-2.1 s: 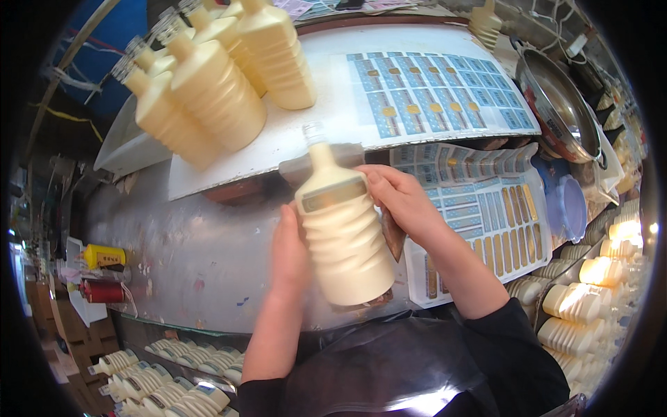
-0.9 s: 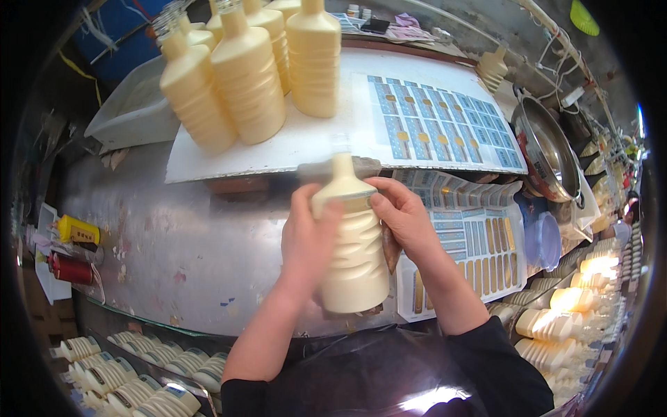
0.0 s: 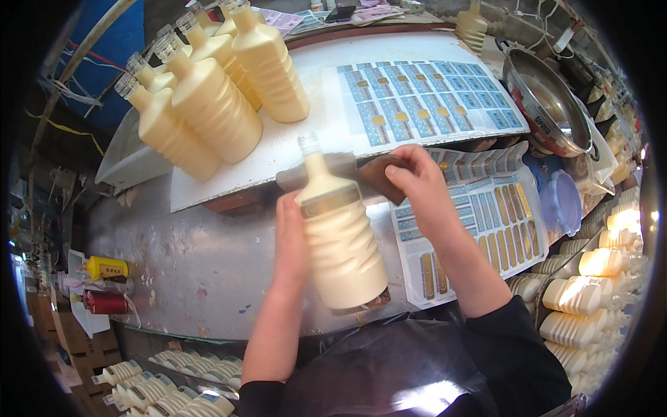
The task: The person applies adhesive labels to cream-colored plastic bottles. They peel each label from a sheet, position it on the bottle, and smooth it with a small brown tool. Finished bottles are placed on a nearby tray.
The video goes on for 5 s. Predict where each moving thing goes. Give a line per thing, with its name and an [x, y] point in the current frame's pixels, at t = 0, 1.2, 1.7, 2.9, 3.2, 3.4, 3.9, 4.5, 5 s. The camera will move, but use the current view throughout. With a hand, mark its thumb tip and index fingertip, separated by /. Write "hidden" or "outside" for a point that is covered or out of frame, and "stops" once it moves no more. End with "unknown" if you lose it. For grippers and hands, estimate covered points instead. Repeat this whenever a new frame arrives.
cream plastic bottle: [339, 238] [343, 240] [338, 223] [335, 238] [342, 244] [340, 248] [341, 247] [338, 240] [339, 240]
small brown scraper: [381, 177] [326, 188] [306, 212] [362, 163] [382, 247] [389, 255] [390, 257] [380, 239] [383, 240]
left hand: [289, 198]/[306, 193] [298, 194]/[312, 192] [291, 200]/[307, 193] [289, 197]/[301, 189] [299, 219]/[300, 197] [305, 226]/[297, 200] [305, 222]/[302, 196] [318, 203]/[304, 192] [291, 199]/[299, 190]
right hand: [390, 164]/[384, 159] [340, 186]/[335, 162] [321, 251]/[308, 232] [375, 161]/[366, 145] [347, 204]/[341, 186] [350, 218]/[336, 191] [353, 213]/[334, 183] [342, 191]/[328, 182] [347, 191]/[330, 181]

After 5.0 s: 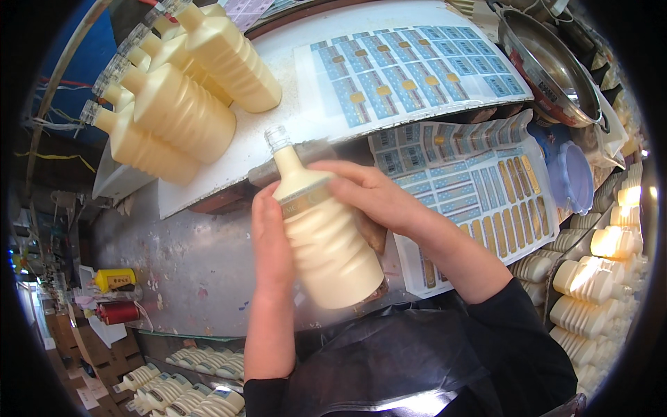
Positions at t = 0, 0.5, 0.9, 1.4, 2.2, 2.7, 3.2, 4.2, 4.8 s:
small brown scraper: [372, 231] [371, 219] [355, 183] [291, 222] [360, 177] [318, 158] [313, 163] [314, 160] [346, 149]
left hand: [269, 196]/[279, 184] [263, 202]/[282, 188] [279, 211]/[293, 192] [274, 207]/[295, 193] [330, 241]/[285, 201] [331, 244]/[281, 205] [342, 242]/[282, 206] [285, 189]/[285, 185] [285, 189]/[296, 182]
right hand: [325, 183]/[309, 171] [342, 168]/[325, 171] [362, 174]/[355, 156] [323, 246]/[297, 229] [362, 167]/[367, 148] [321, 150]/[329, 126] [318, 146]/[324, 123] [316, 145]/[322, 124] [347, 138]/[353, 119]

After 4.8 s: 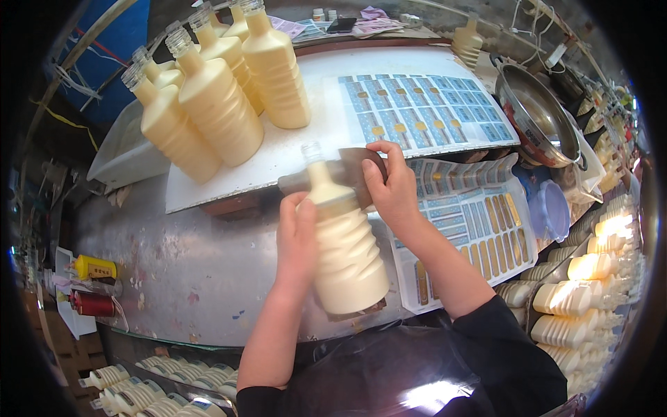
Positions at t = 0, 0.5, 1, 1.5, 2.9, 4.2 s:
cream plastic bottle: [341, 244] [341, 244] [349, 267] [337, 241] stops
small brown scraper: [362, 173] [334, 171] [303, 172] [367, 178] hidden [401, 314]
left hand: [304, 201]/[311, 197] [300, 207]/[310, 198] [327, 246]/[303, 214] [347, 261]/[293, 218] [347, 301]/[303, 258] [336, 282]/[304, 255]
right hand: [364, 163]/[370, 148] [339, 162]/[345, 147] [312, 184]/[314, 166] [383, 169]/[381, 156] [396, 294]/[384, 290] [366, 279]/[362, 257]

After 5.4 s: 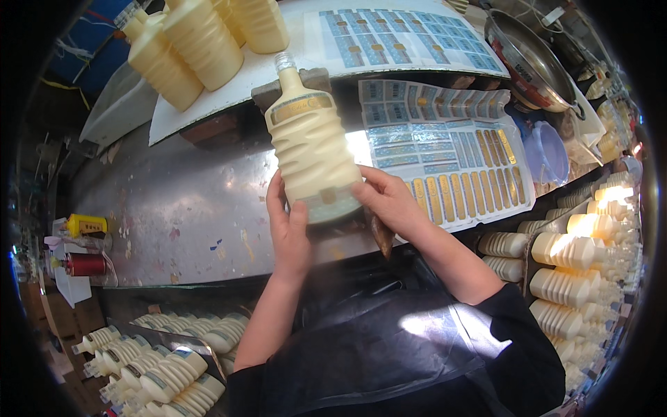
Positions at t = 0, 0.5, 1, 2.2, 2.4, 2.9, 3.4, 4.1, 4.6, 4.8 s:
small brown scraper: [381, 235] [380, 231] [382, 202] hidden hidden [352, 212] [362, 206] [322, 214] [319, 207] [327, 206]
left hand: [295, 198]/[281, 169] [305, 192]/[282, 170] [290, 194]/[280, 168] [313, 208]/[283, 177] [311, 210]/[284, 180] [306, 197]/[278, 175] [284, 196]/[282, 173] [282, 197]/[289, 174] stops
right hand: [355, 181]/[346, 173] [349, 185]/[345, 168] [373, 171]/[363, 157] [319, 257]/[308, 249] [312, 252]/[299, 244] [360, 201]/[368, 184] [369, 195]/[375, 179] [331, 218]/[332, 204] [327, 216]/[325, 203] [340, 210]/[341, 194]

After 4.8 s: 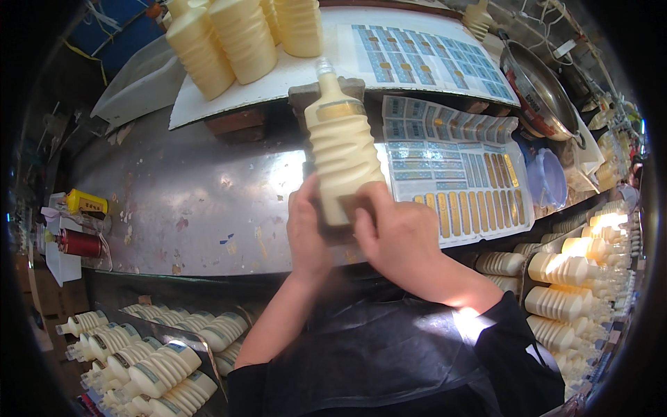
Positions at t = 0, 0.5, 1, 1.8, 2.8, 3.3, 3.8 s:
cream plastic bottle: [342, 152] [340, 155] [336, 155] [336, 151] [341, 174] [221, 303] outside
small brown scraper: [352, 208] [399, 208] [376, 217] hidden [381, 145] [365, 117] [293, 103]
wide blue label with gold seal: hidden [353, 205] [343, 207] [353, 199] [362, 235] [286, 370] outside
left hand: [306, 198]/[314, 174] [320, 197]/[307, 174] [321, 195]/[307, 174] [286, 191]/[307, 180] [327, 118]/[326, 115] [209, 303]/[194, 278] outside
right hand: [364, 213]/[367, 198] [404, 197]/[407, 185] [383, 205]/[386, 191] [321, 249]/[316, 233] [376, 130]/[373, 117] [368, 99]/[355, 91] [297, 89]/[279, 77]

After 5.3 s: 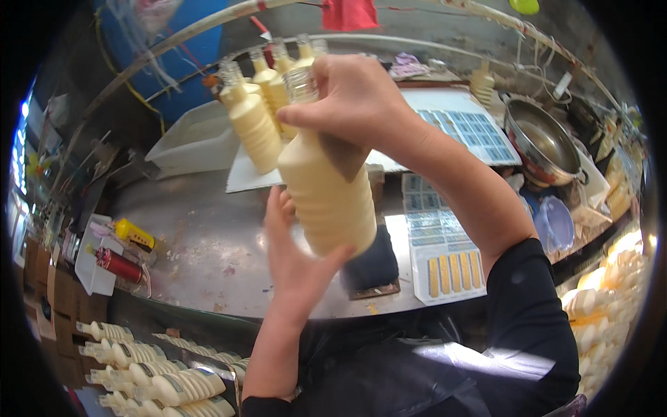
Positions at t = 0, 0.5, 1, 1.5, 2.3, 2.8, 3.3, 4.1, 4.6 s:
cream plastic bottle: [326, 186] [360, 228] [353, 229] [356, 226] [363, 224] stops
small brown scraper: [345, 154] [407, 250] hidden hidden [453, 293] [439, 291] [432, 272] [464, 269] [395, 238]
narrow blue label strip: hidden hidden hidden hidden hidden hidden hidden [420, 247] [355, 202]
left hand: [338, 249]/[281, 197] [373, 238]/[346, 209] [359, 248]/[325, 217] [358, 255]/[328, 224] [377, 269]/[374, 244] [416, 277]/[416, 268] [418, 280]/[423, 272] [409, 250]/[408, 251] [339, 200]/[338, 205]
right hand: [288, 119]/[322, 101] [384, 217]/[384, 189] [436, 306]/[434, 294] [430, 313]/[428, 294] [445, 264]/[444, 253] [438, 262]/[435, 246] [416, 246]/[416, 243] [430, 242]/[418, 224] [371, 200]/[373, 201]

